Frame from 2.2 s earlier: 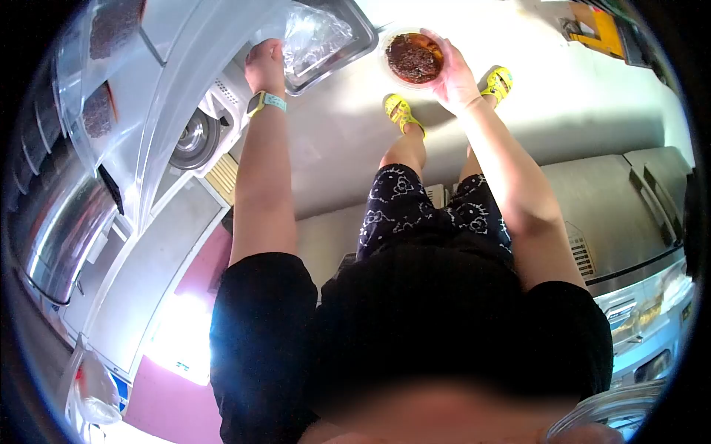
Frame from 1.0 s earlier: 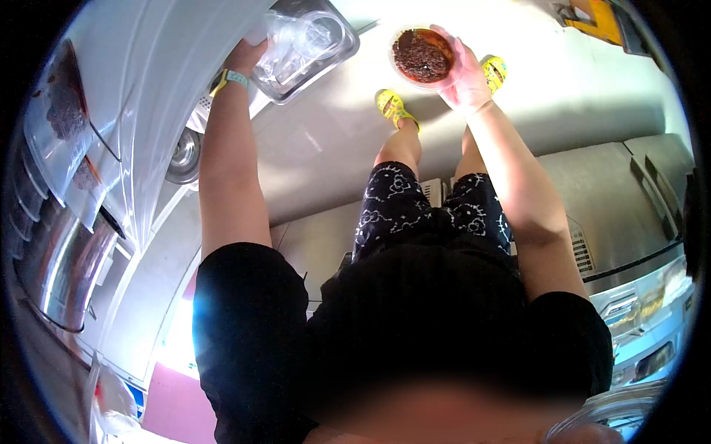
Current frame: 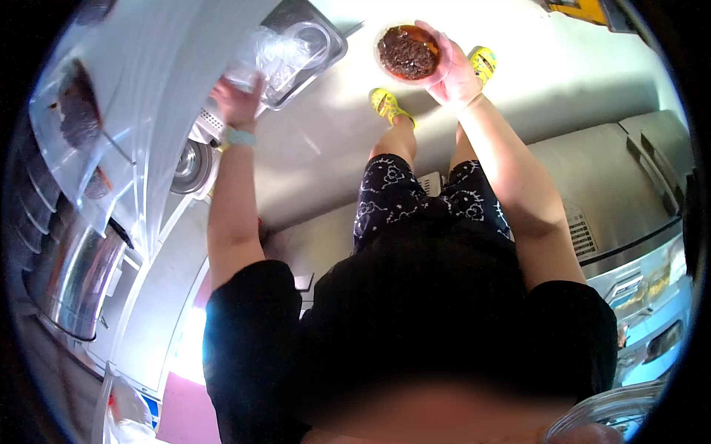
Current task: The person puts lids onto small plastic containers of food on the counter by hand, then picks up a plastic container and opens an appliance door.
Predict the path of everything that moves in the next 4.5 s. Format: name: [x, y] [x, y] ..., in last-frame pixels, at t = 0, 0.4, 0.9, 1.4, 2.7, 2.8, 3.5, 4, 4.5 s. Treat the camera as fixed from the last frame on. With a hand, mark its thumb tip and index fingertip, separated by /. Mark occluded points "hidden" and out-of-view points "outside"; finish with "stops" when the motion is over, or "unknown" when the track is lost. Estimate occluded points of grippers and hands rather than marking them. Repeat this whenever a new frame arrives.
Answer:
clear tub of chili paste with oil: [409, 53] [480, 152] hidden hidden hidden hidden hidden hidden hidden
clear round plastic lid: [242, 69] [490, 168] hidden hidden hidden hidden hidden hidden hidden
left hand: [262, 72]/[222, 60] [506, 221]/[555, 149] unknown
right hand: [444, 36]/[414, 29] [549, 103]/[474, 65] unknown

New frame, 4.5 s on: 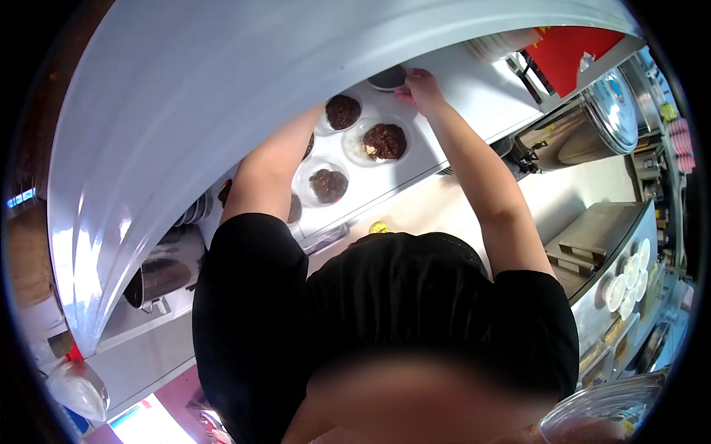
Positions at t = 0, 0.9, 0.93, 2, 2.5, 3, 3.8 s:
left hand: [341, 52]/[350, 49] [337, 39]/[345, 38] [337, 40]/[345, 40] [444, 278]/[447, 258] [546, 235]/[532, 242] [494, 244]/[503, 227] [427, 236]/[438, 230]
right hand: [405, 76]/[406, 74] [373, 45]/[369, 48] [375, 45]/[370, 48] [565, 334]/[555, 325] [537, 286]/[538, 277] [515, 341]/[522, 335] [532, 306]/[531, 306]

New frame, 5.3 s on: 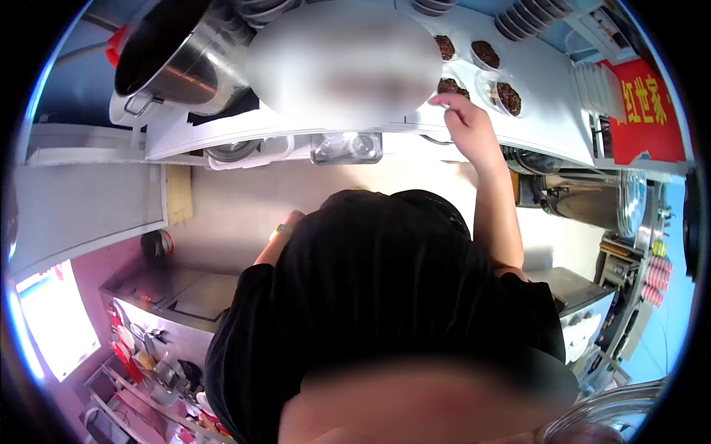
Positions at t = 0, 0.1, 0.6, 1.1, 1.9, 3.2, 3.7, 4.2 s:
open clear tub of chili paste: [451, 89] [451, 89] [451, 89] [451, 89] [451, 89] [509, 118] [555, 107] [555, 107]
left hand: [308, 222]/[308, 222] [308, 221]/[308, 221] [312, 214]/[311, 213] [309, 220]/[308, 219] [312, 216]/[311, 215] [355, 189]/[354, 189] [508, 118]/[496, 100] [489, 62]/[480, 65]
right hand: [452, 112]/[437, 96] [470, 105]/[464, 78] [445, 120]/[437, 92] [429, 67]/[425, 28] [480, 107]/[477, 70] [539, 138]/[531, 135] [568, 129]/[562, 126] [533, 109]/[526, 112]

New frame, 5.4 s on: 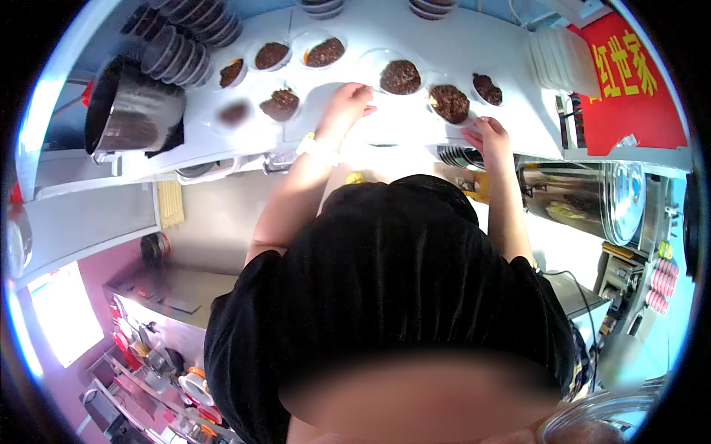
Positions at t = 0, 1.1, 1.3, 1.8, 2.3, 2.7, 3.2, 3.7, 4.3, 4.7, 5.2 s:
open clear tub of chili paste with garlic: [449, 103] [444, 99] [444, 98] [446, 91] [446, 91] [446, 91] [446, 91] [443, 91] [336, 133] [280, 108] [280, 108]
open clear tub of chili paste: [399, 77] [389, 86] stops
open clear tub of chili paste: [280, 104] [280, 104] [280, 104] [280, 104] [280, 104] [280, 104] [280, 104] [277, 99] [257, 155] [247, 178] [281, 181]
open clear tub of chili paste: [323, 52] [323, 52] [323, 52] [323, 52] [323, 52] [323, 52] [323, 52] [323, 52] [323, 52] [323, 52] [337, 45]
left hand: [370, 88]/[372, 94] [378, 102]/[376, 111] [379, 108]/[378, 117] [377, 124]/[374, 132] [333, 156]/[341, 158] [149, 337]/[154, 344] [263, 122]/[264, 115] [261, 117]/[265, 120] [229, 176]/[236, 170] [225, 199]/[229, 194] [257, 204]/[257, 202]
right hand: [480, 118]/[473, 120] [479, 116]/[472, 119] [476, 115]/[469, 120] [476, 116]/[468, 118] [448, 157]/[439, 160] [467, 218]/[460, 214] [473, 113]/[467, 113] [466, 107]/[461, 109] [361, 134]/[360, 138] [337, 102]/[337, 104] [340, 59]/[338, 54]

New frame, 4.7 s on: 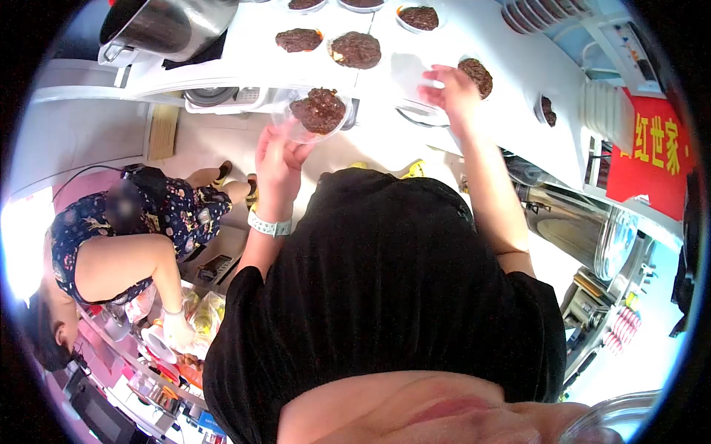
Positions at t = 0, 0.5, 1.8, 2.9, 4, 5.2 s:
open clear tub of chili paste: [547, 110] [547, 110] [547, 110] [445, 71] [420, 62] [420, 62]
open clear tub of chili paste: [315, 112] [364, 128] [402, 112] [374, 122] [250, 144] [524, 116]
open clear tub of chili paste: [418, 17] [420, 15] [505, 42] stops
open clear tub of chili paste: [299, 40] [299, 40] [299, 40] hidden [293, 45] [561, 152]
left hand: [282, 129]/[286, 125] [332, 145]/[329, 142] [374, 122]/[370, 116] [346, 142]/[342, 134] [235, 183]/[224, 168] [530, 123]/[516, 101]
right hand: [443, 70]/[433, 71] [422, 29]/[419, 23] [543, 115]/[522, 107] [472, 92]/[470, 96] [299, 60]/[295, 67] [566, 176]/[563, 174]

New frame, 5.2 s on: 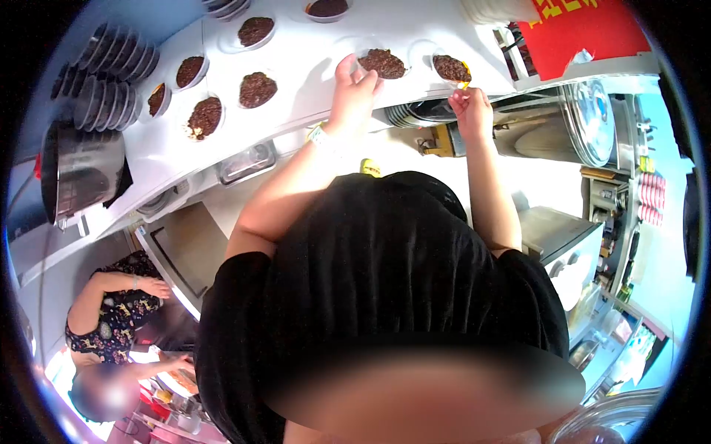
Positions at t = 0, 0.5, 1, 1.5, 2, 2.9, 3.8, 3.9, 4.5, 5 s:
open clear tub of chili paste: [449, 68] [417, 132] [360, 174] [404, 139] [408, 139] [405, 150] [289, 224] [283, 229] [267, 237] [265, 237]
left hand: [371, 70]/[353, 58] [379, 143]/[375, 121] [357, 183]/[357, 176] [404, 143]/[401, 140] [406, 143]/[402, 139] [402, 155]/[399, 151] [299, 229]/[296, 224] [293, 235]/[290, 230] [278, 241]/[276, 236] [276, 242]/[274, 236]
right hand: [469, 90]/[465, 90] [447, 133]/[440, 132] [407, 153]/[405, 159] [414, 127]/[411, 129] [415, 127]/[417, 127] [419, 135]/[416, 141] [271, 156]/[275, 150] [265, 150]/[270, 140] [229, 140]/[233, 130] [232, 133]/[235, 127]

